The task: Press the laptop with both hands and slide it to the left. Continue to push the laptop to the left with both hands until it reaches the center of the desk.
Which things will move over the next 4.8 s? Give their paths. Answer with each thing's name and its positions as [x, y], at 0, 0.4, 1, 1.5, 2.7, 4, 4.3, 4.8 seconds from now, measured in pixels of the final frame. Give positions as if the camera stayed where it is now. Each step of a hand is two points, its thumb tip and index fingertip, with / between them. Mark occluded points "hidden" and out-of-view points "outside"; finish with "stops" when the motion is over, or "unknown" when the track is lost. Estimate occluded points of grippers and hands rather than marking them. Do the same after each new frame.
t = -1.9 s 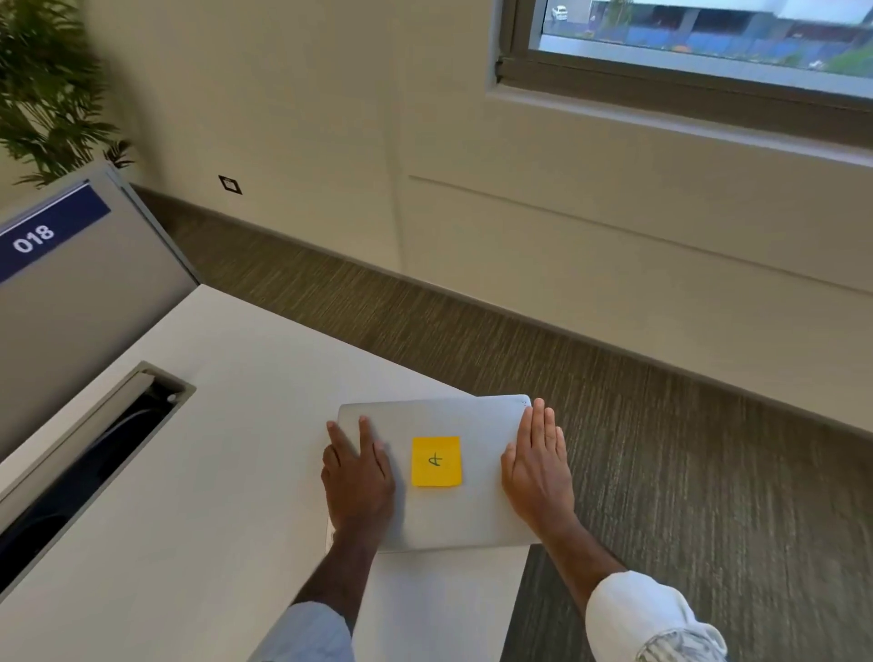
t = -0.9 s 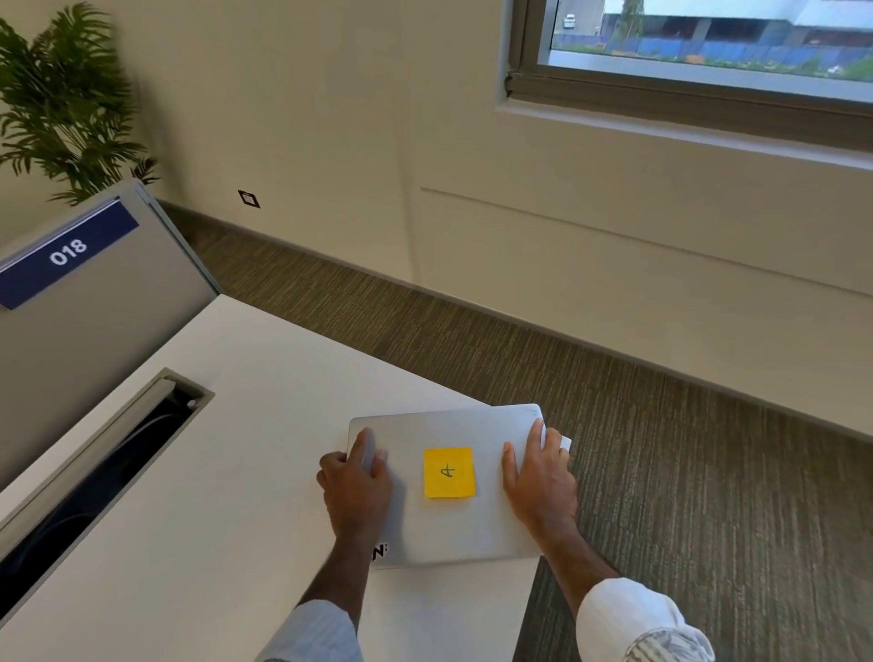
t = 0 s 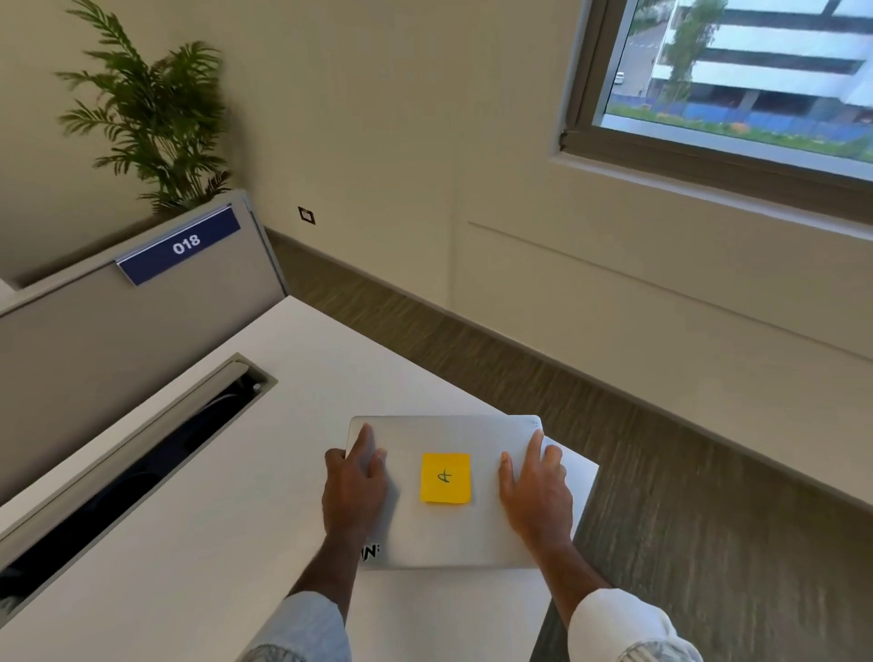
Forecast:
silver laptop with yellow sticky note: [446, 490] [397, 505] [267, 570] outside outside outside outside outside
left hand: [378, 452]/[369, 430] [317, 473]/[306, 450] [151, 558]/[137, 530] outside outside outside outside outside
right hand: [507, 458]/[540, 436] [458, 464]/[493, 435] [333, 508]/[375, 462] [204, 580]/[259, 517] outside/[161, 657] outside outside outside

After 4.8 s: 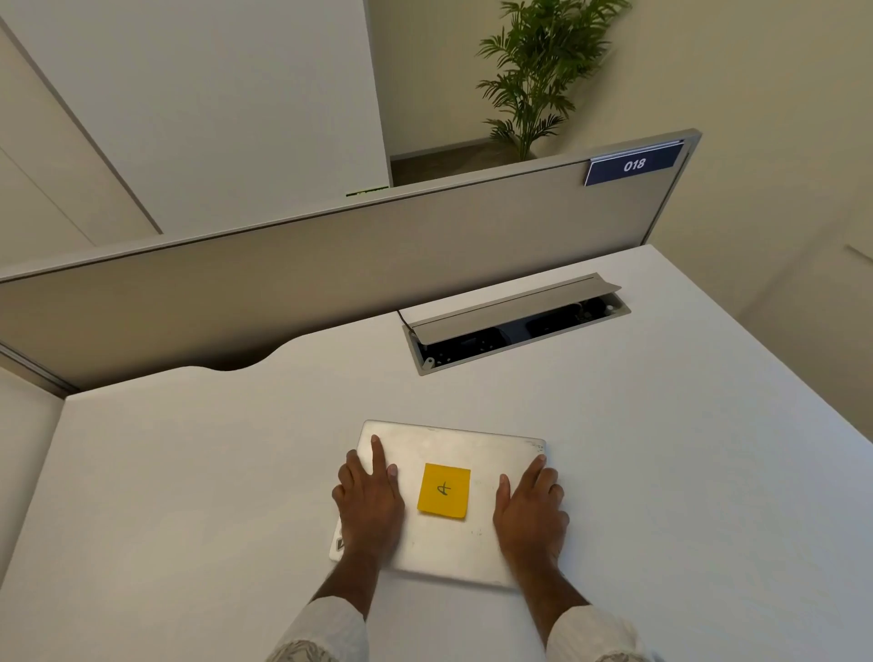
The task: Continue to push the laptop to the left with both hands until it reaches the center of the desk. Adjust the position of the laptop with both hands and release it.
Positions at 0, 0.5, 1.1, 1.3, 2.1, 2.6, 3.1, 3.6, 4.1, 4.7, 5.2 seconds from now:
left hand: [387, 468]/[371, 443] [408, 473]/[383, 437] [406, 471]/[373, 449] [398, 471]/[375, 451] [386, 460]/[361, 436] [369, 476]/[338, 452] [364, 495]/[333, 471] [365, 500]/[331, 473] [363, 500]/[331, 472] [362, 500]/[331, 473] [363, 502]/[333, 480]
right hand: [503, 484]/[543, 470] [509, 472]/[547, 445] [495, 488]/[539, 462] [495, 485]/[541, 465] [502, 456]/[545, 423] [486, 448]/[523, 406] [475, 460]/[506, 416] [471, 462]/[502, 423] [473, 463]/[502, 425] stops

